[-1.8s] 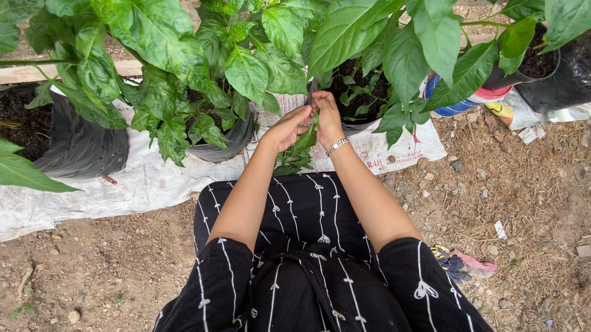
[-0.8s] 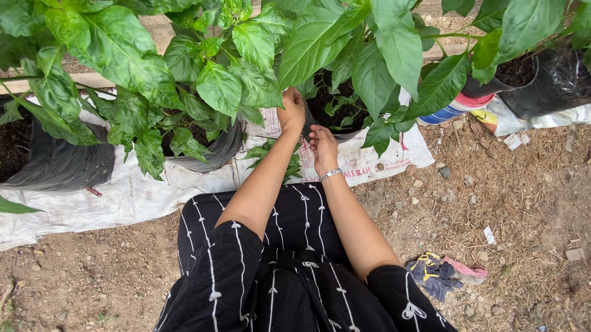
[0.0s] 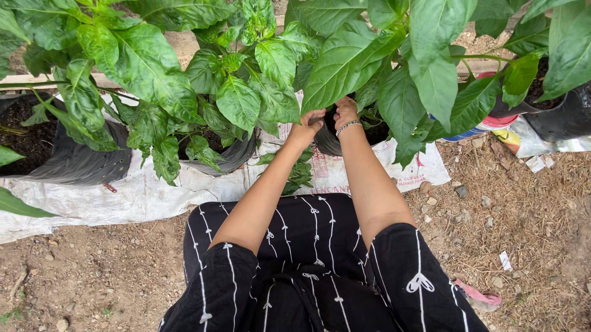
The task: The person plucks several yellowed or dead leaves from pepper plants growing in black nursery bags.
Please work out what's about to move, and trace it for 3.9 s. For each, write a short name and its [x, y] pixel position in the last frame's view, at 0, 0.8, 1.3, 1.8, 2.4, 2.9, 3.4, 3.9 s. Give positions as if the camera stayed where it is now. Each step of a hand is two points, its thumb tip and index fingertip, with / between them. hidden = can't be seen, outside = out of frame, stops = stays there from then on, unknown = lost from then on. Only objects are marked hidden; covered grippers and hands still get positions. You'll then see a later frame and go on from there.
left hand: [320, 124]/[323, 113] [293, 146]/[296, 134] [295, 150]/[298, 140] [295, 149]/[298, 140] [297, 145]/[300, 139] [354, 127]/[358, 121] [359, 119]/[365, 111] [346, 120]/[351, 112]
right hand: [340, 97]/[340, 93] [335, 89]/[332, 85] [335, 76]/[331, 76] [328, 79]/[323, 84] [416, 112]/[402, 114] [414, 72]/[413, 61] [424, 59]/[427, 50] [420, 63]/[423, 56]

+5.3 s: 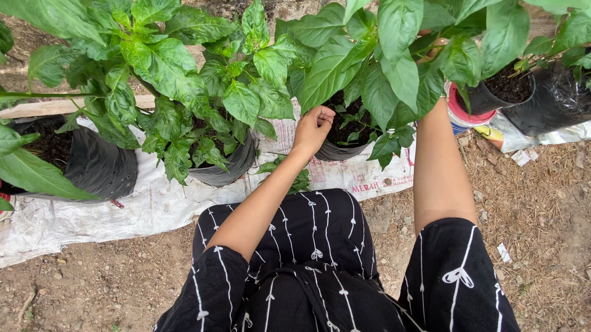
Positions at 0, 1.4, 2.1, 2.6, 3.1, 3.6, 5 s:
tall leafy pepper plant: [388, 60] [388, 60] [410, 42] [400, 56] [419, 74] stops
left hand: [330, 122]/[332, 115] [327, 124]/[330, 116] [322, 123]/[325, 114] [323, 124]/[324, 116] [321, 123]/[323, 115] [315, 125]/[318, 117] [302, 145]/[304, 140]
right hand: [401, 43]/[406, 36] [404, 46]/[400, 43] [428, 44]/[403, 47] [427, 38]/[408, 35] [415, 47]/[401, 47] [408, 124]/[409, 127] [355, 139]/[349, 142]

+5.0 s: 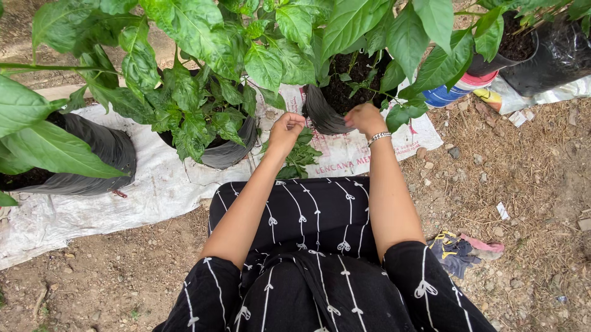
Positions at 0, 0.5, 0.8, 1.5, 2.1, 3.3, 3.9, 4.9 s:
small green pepper leaf: hidden hidden hidden [361, 91] [358, 107] [359, 117] [315, 135] hidden
left hand: [301, 124]/[302, 119] [343, 104]/[355, 94] [346, 95]/[357, 80] [348, 94]/[353, 84] [354, 95]/[353, 82] [357, 81]/[355, 76] [304, 137]/[307, 129] [323, 105]/[326, 101]
right hand: [354, 116]/[348, 120] [381, 94]/[377, 74] [375, 100]/[371, 86] [370, 91]/[366, 93] [365, 97]/[363, 101] [366, 103]/[361, 108] [339, 125]/[336, 124] [366, 93]/[365, 89]

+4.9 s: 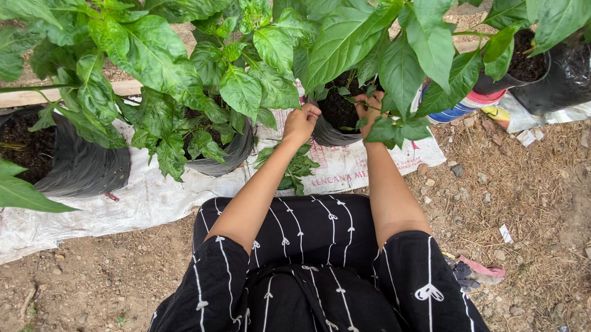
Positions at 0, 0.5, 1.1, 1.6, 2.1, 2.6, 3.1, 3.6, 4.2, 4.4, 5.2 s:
left hand: [313, 116]/[317, 112] [311, 123]/[314, 119] [309, 131]/[312, 125] [308, 132]/[312, 126] [305, 131]/[309, 124] [306, 127]/[308, 118] [324, 98]/[326, 85] [337, 117]/[336, 109] [416, 79]/[424, 59] outside unknown
right hand: [358, 105]/[358, 101] [358, 104]/[357, 103] [352, 103]/[352, 102] [342, 95]/[347, 90] [337, 147]/[336, 145] [327, 134]/[321, 128] [353, 128]/[345, 123] [448, 56]/[439, 53] unknown

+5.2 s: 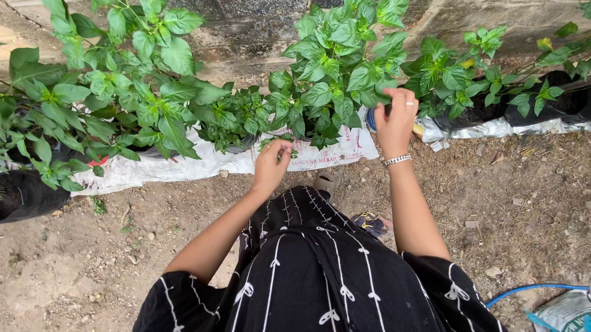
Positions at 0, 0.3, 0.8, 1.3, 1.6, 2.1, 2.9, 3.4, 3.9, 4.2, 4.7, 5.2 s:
tall leafy pepper plant: [337, 74] [337, 74] [337, 74] [337, 74] [337, 74] [337, 74] [320, 67] [321, 69] [321, 75] [314, 75] [318, 73] [315, 83]
left hand: [289, 152]/[289, 148] [307, 134]/[307, 118] [307, 96]/[304, 87] [294, 85]/[289, 78] [293, 90]/[290, 84] [283, 111]/[287, 109] [329, 135]/[337, 121] [278, 127]/[281, 124] [267, 126]/[270, 122] [266, 126]/[270, 121] [293, 136]/[296, 131] [352, 126]/[350, 120]
right hand: [383, 104]/[388, 95] [344, 106]/[350, 86] [361, 79]/[357, 81] [364, 76]/[358, 76] [367, 80]/[363, 77] [314, 139]/[316, 125] [348, 76]/[339, 70] [362, 77]/[354, 67] [360, 83]/[351, 73] [340, 90]/[331, 81] [348, 90]/[337, 83] [347, 122]/[338, 112]

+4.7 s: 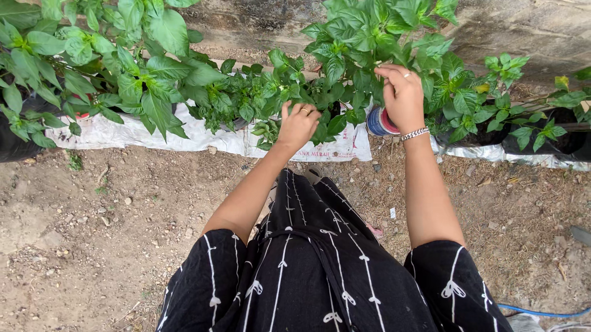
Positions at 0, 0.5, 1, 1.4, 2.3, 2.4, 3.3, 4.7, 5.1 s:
tall leafy pepper plant: [358, 57] [350, 67] [328, 41] [324, 44] [315, 46] [314, 46] [331, 58] [332, 62] [328, 67]
left hand: [314, 121]/[317, 116] [381, 121]/[379, 113] [339, 61]/[343, 32] [329, 79]/[334, 45] [309, 75]/[315, 46] [309, 74]/[316, 45] [311, 108]/[318, 100] [278, 138]/[280, 130] [291, 114]/[283, 103]
right hand: [388, 83]/[378, 72] [382, 119]/[375, 108] [394, 96]/[388, 90] [377, 74]/[375, 58] [378, 88]/[378, 75] [376, 98]/[378, 91] [342, 101]/[339, 95] [336, 96]/[325, 92] [327, 105]/[318, 103]

